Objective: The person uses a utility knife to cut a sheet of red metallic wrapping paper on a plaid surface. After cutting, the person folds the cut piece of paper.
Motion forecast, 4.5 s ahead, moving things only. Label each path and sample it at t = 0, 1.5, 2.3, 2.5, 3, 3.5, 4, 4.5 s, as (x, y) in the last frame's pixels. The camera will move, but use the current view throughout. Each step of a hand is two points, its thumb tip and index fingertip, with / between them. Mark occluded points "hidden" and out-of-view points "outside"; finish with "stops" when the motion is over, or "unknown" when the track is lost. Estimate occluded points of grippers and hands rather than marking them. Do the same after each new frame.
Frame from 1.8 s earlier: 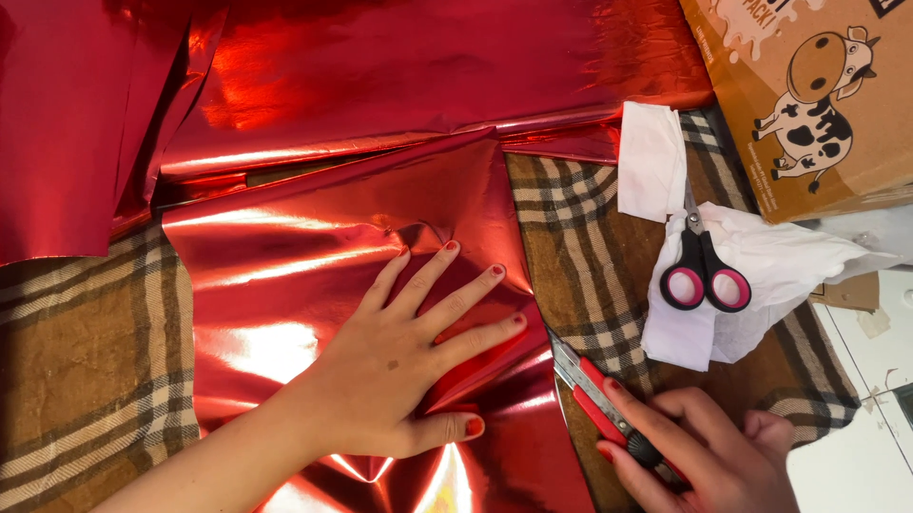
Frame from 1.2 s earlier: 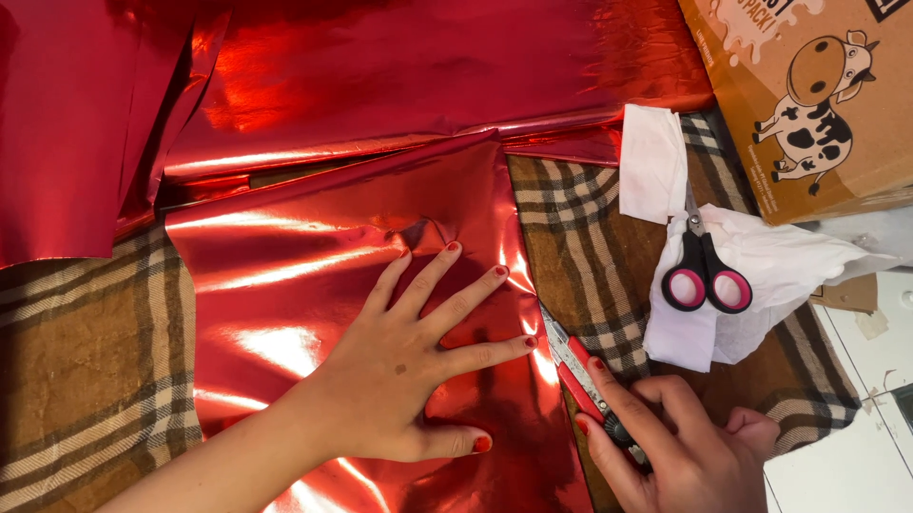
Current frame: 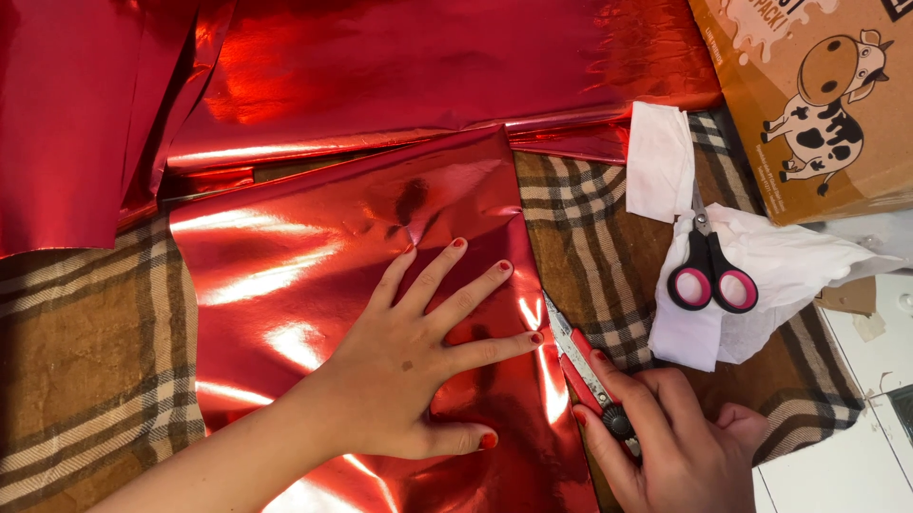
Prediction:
red and black utility knife: (589, 378) (589, 365) (585, 353) (584, 354) (625, 346) (615, 367) (595, 366) (586, 358)
left hand: (493, 443)/(541, 340) (495, 444)/(542, 343) (495, 445)/(543, 343) (496, 447)/(543, 344) (494, 447)/(541, 346) (476, 428)/(517, 301) (487, 443)/(523, 314) (485, 451)/(526, 316)
right hand: (595, 404)/(601, 365) (589, 394)/(599, 344) (579, 384)/(591, 331) (581, 387)/(590, 330) (623, 386)/(635, 342) (621, 413)/(623, 355) (593, 400)/(595, 341) (588, 389)/(595, 337)

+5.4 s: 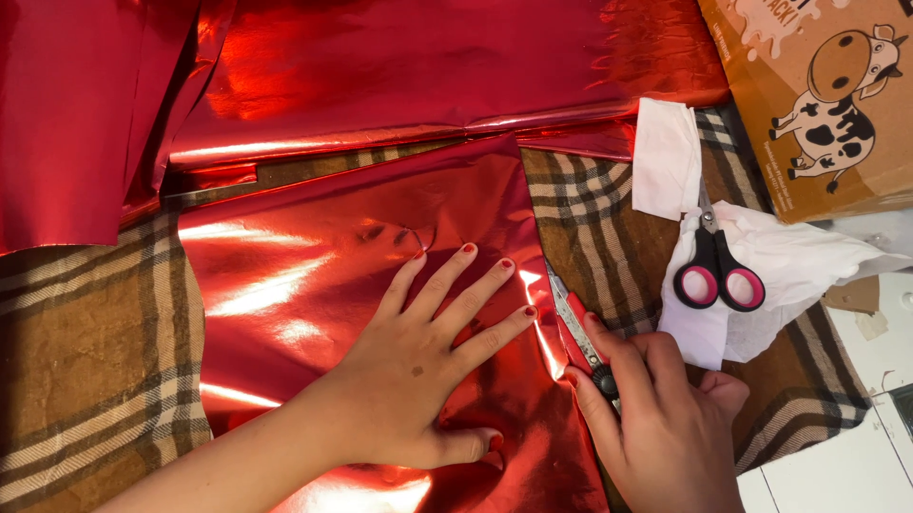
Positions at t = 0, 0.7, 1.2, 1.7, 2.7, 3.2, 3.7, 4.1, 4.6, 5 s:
red and black utility knife: (588, 346) (589, 353) (594, 352) (595, 352) (597, 348) (596, 346) (605, 335) (606, 345) (601, 335) (606, 346)
small folded sheet of red metallic wrapping paper: (387, 362) (390, 368) (388, 374) (389, 383) (404, 368) (402, 368) (402, 367) (402, 368) (399, 367) (398, 376)
left hand: (492, 451)/(531, 314) (473, 448)/(510, 322) (440, 414)/(499, 321) (503, 364)/(499, 299) (514, 354)/(541, 279) (511, 351)/(533, 286) (511, 350)/(543, 292) (511, 349)/(543, 290) (512, 350)/(545, 291) (516, 363)/(546, 302)
right hand: (575, 379)/(591, 325) (584, 384)/(597, 328) (592, 388)/(597, 329) (596, 390)/(600, 332) (592, 381)/(606, 330) (589, 376)/(602, 326) (612, 376)/(603, 317) stops

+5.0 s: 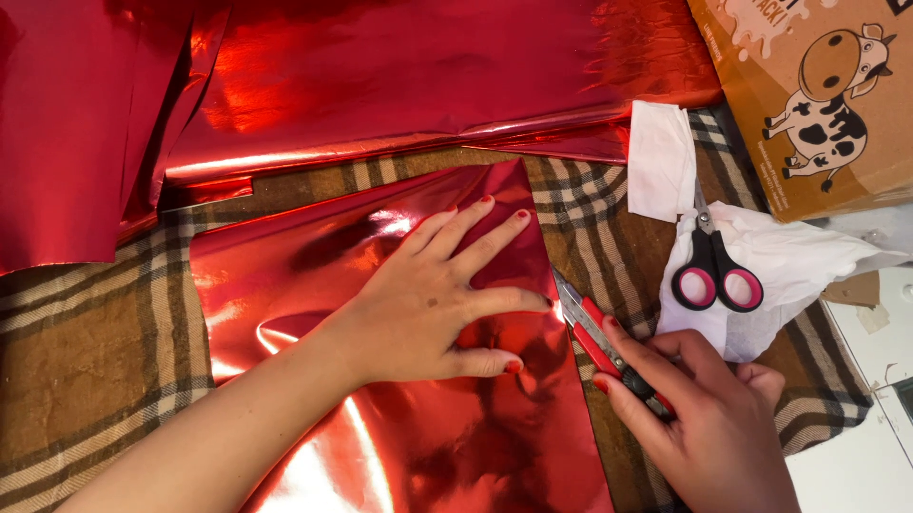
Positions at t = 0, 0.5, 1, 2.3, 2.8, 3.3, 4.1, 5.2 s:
red and black utility knife: (606, 349) (607, 367) (606, 382) (611, 381) (613, 386) (609, 381) (608, 373) (599, 355)
small folded sheet of red metallic wrapping paper: (399, 385) (402, 407) (399, 433) (402, 431) (404, 429) stops
left hand: (517, 369)/(546, 307) (520, 389)/(550, 325) (520, 410)/(545, 343) (523, 417)/(538, 356) stops
right hand: (610, 384)/(609, 325) (612, 399)/(611, 345) (617, 415)/(611, 362) (624, 414)/(614, 355) (625, 421)/(621, 363) (621, 413)/(616, 354) (624, 411)/(618, 352) (608, 391)/(603, 331)

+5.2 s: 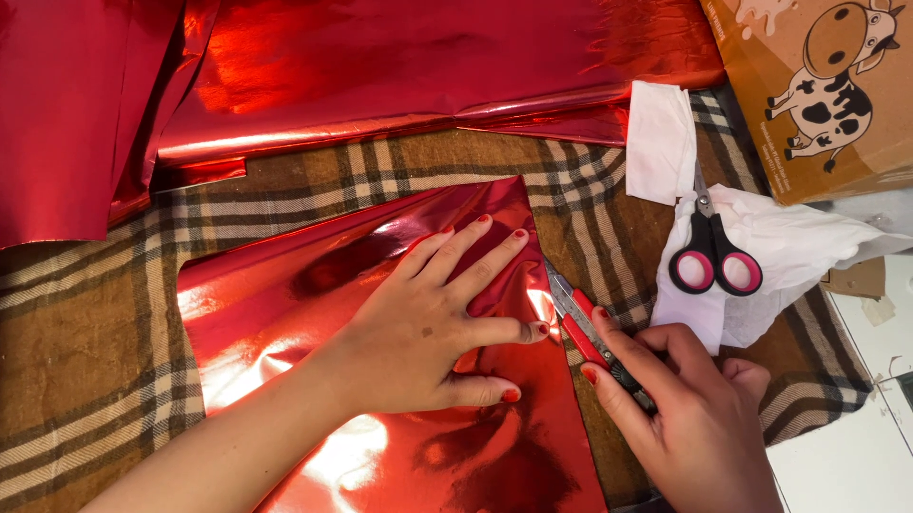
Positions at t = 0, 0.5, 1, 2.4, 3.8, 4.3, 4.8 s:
red and black utility knife: (593, 339) (590, 331) (586, 320) (585, 321) (585, 315) (590, 311) (584, 298)
small folded sheet of red metallic wrapping paper: (391, 406) (391, 406) (391, 406) (390, 391) (385, 387) stops
left hand: (513, 396)/(527, 340) (514, 396)/(527, 340) (515, 394)/(533, 339) (519, 397)/(526, 255) stops
right hand: (602, 376)/(598, 316) (599, 371)/(594, 307) (590, 360)/(589, 304) (593, 351)/(596, 299) (592, 343)/(593, 296) (602, 342)/(602, 296) (594, 328)/(597, 279)

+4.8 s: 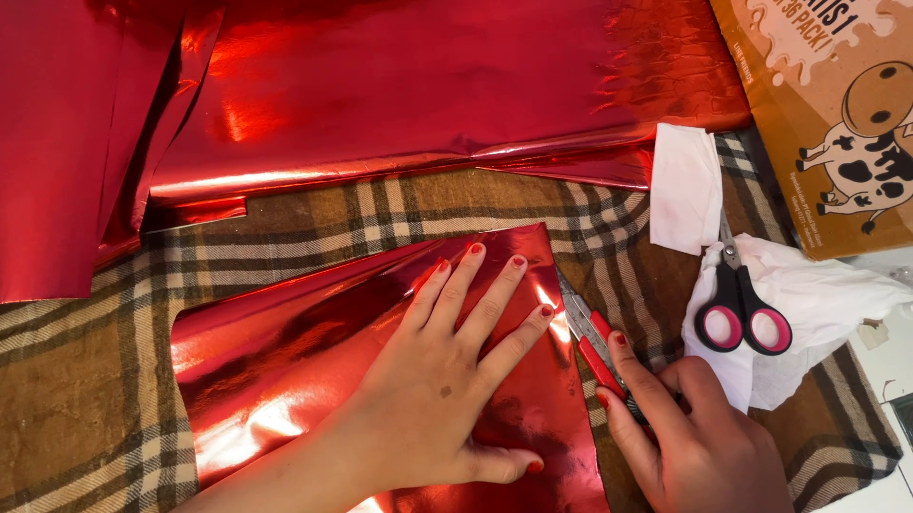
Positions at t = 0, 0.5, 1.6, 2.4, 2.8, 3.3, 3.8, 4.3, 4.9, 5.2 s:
red and black utility knife: (603, 358) (600, 342) (596, 327) (596, 324) (593, 317) (592, 317) (596, 325) (597, 324) (596, 318) (595, 315)
right hand: (613, 390)/(618, 340) (605, 377)/(611, 327) (602, 363)/(606, 313) (599, 354)/(605, 303) (600, 349)/(600, 301) (596, 345)/(598, 297) (604, 363)/(605, 305) (603, 362)/(605, 303) stops

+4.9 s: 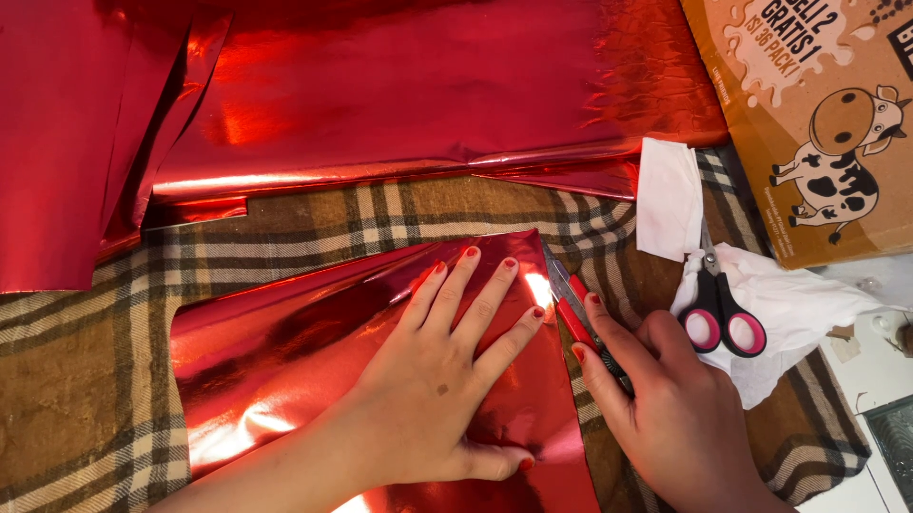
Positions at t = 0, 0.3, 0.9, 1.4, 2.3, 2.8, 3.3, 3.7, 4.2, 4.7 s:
red and black utility knife: (583, 322) (583, 319) (581, 313) (591, 299) (628, 281) stops
small folded sheet of red metallic wrapping paper: (385, 450) (385, 449) (384, 449) (385, 453) (384, 444) (373, 406) (393, 415) (394, 415) (403, 414) (404, 425)
left hand: (527, 468)/(540, 314) (527, 468)/(539, 314) (528, 466)/(539, 315) (529, 465)/(538, 315) (487, 400)/(512, 315) (492, 416)/(494, 315) (466, 466)/(480, 312) (450, 462)/(481, 340) (422, 451)/(411, 346) (258, 318)/(191, 236)
right hand: (588, 361)/(591, 303) (587, 358)/(590, 302) (582, 352)/(587, 299) (593, 331)/(604, 290) (544, 388)/(548, 371) (532, 374)/(531, 340) (537, 373)/(536, 332) (548, 374)/(534, 333) (549, 378)/(537, 331) (509, 272)/(530, 211)

